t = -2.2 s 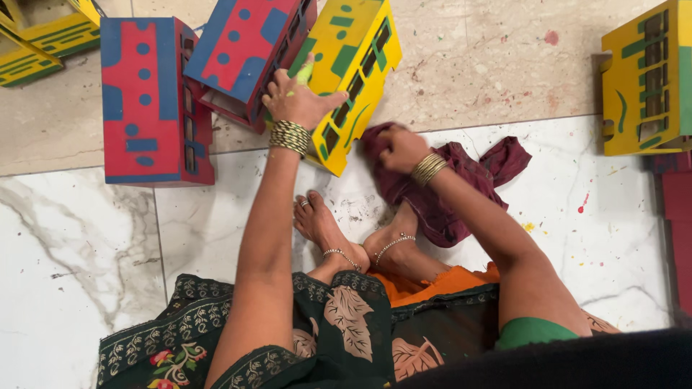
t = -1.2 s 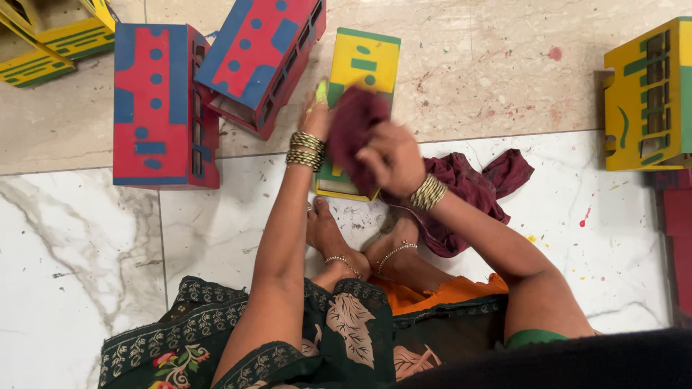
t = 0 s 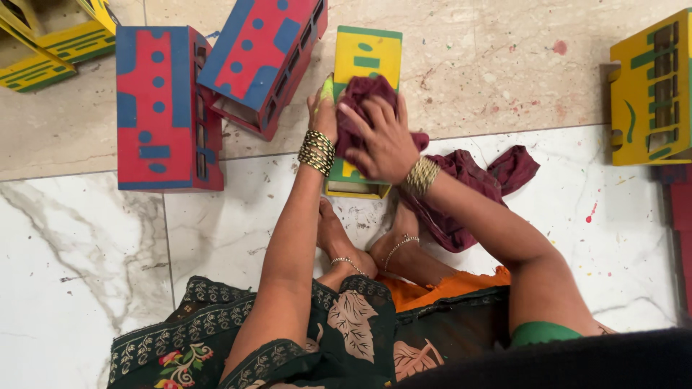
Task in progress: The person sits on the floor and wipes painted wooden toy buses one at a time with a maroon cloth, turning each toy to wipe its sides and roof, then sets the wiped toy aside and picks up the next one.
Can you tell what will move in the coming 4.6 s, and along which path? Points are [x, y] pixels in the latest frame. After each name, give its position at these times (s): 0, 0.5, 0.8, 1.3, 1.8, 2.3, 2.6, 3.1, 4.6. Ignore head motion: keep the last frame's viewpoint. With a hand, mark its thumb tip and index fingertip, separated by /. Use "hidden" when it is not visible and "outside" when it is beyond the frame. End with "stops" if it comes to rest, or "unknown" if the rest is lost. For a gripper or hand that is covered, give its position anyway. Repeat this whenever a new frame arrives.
yellow and green wooden toy bus: [363, 111] [364, 114] [364, 114] [366, 114] [368, 114] [368, 108] [367, 112] [369, 112] [332, 122]
maroon cloth: [446, 178] [448, 181] [443, 184] [432, 185] [428, 184] [452, 175] [451, 180] [441, 192] [447, 175]
left hand: [340, 92]/[333, 67] [345, 102]/[347, 83] [343, 93]/[335, 83] [345, 94]/[328, 60] [365, 99]/[334, 58] [351, 86]/[329, 59] [348, 88]/[332, 60] [348, 91]/[328, 69] [347, 115]/[322, 61]
right hand: [346, 154]/[346, 104] [356, 125]/[337, 82] [353, 106]/[336, 73] [349, 80]/[348, 47] [377, 16]/[385, 15] [355, 157]/[354, 123] [363, 131]/[365, 90] [383, 49]/[398, 23] [348, 85]/[359, 50]

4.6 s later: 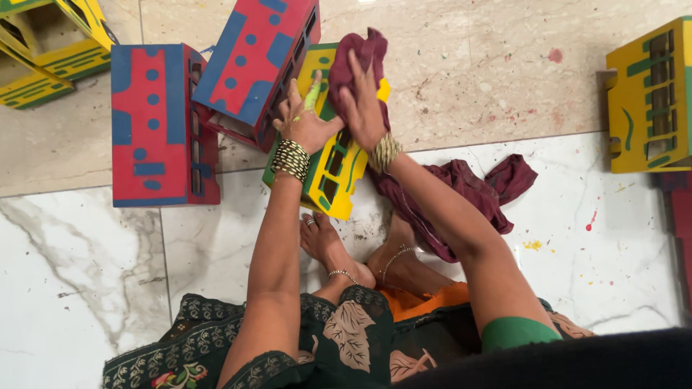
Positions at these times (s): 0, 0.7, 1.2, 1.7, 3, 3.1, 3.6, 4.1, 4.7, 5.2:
maroon cloth: [446, 184] [449, 187] [441, 190] [443, 191] [446, 189] [446, 189] [444, 198] [453, 191] [449, 193] [429, 181]
left hand: [345, 125]/[319, 71] [341, 116]/[309, 71] [358, 119]/[326, 70] [349, 114]/[314, 72] [356, 106]/[322, 71] [361, 106]/[326, 71] [354, 103]/[321, 69] [355, 108]/[323, 69] [356, 110]/[325, 69] [361, 111]/[330, 70]
right hand: [344, 95]/[356, 60] [361, 142]/[359, 115] [366, 70]/[378, 39] [352, 121]/[364, 75] [375, 111]/[389, 95] [374, 110]/[383, 91] [354, 195]/[357, 170] [384, 111]/[387, 99] [376, 110]/[376, 106] [426, 50]/[429, 40]

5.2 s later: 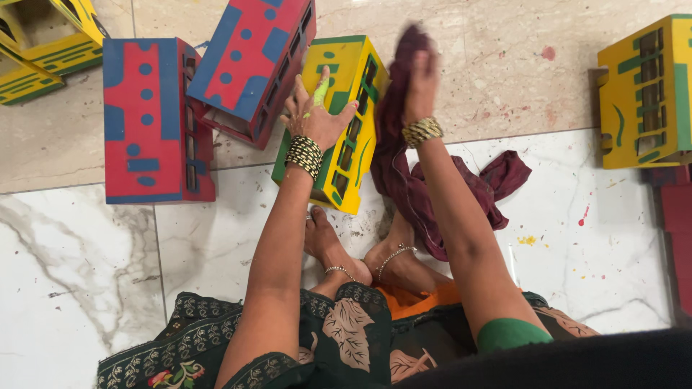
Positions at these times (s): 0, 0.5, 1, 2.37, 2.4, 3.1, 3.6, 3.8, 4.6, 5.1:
yellow and green wooden toy bus: [331, 123] [331, 121] [332, 125] [344, 122] [346, 124] [352, 121] [352, 120] [352, 122] [352, 121] [356, 125]
maroon cloth: [424, 178] [442, 183] [422, 181] [443, 184] [443, 184] [434, 190] [437, 186] [432, 194] [444, 190] [430, 195]
left hand: [357, 108]/[325, 67] [350, 103]/[320, 65] [360, 106]/[327, 66] [358, 97]/[332, 67] [361, 98]/[330, 67] [359, 107]/[307, 88] [329, 86]/[329, 80] [314, 84]/[328, 93] [320, 89]/[326, 81] [333, 95]/[332, 82]
right hand: [421, 47]/[423, 38] [365, 125]/[371, 104] [362, 56]/[359, 31] [368, 142]/[384, 118] [368, 148]/[385, 125] [393, 95]/[401, 84] [327, 171]/[335, 131] [341, 106]/[350, 71] [352, 210]/[349, 200] [342, 73]/[331, 50]

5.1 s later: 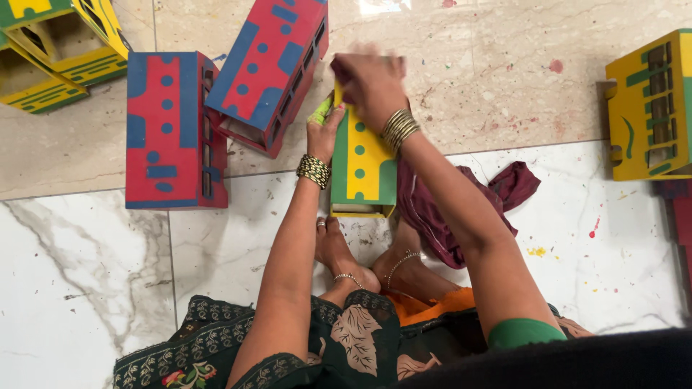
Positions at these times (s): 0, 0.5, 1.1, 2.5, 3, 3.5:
yellow and green wooden toy bus: [364, 135] [365, 135] [364, 131] [369, 117] [370, 115] [362, 115]
maroon cloth: [438, 205] [433, 200] [468, 208] [470, 207] [472, 203] [457, 212]
left hand: [342, 106]/[342, 94] [342, 107]/[341, 91] [336, 103]/[334, 89] [340, 91]/[329, 83] stops
right hand: [352, 85]/[342, 63] [404, 42]/[390, 42] [388, 159]/[386, 148] [377, 194]/[370, 186] [382, 208]/[386, 201] [413, 138]/[422, 143]

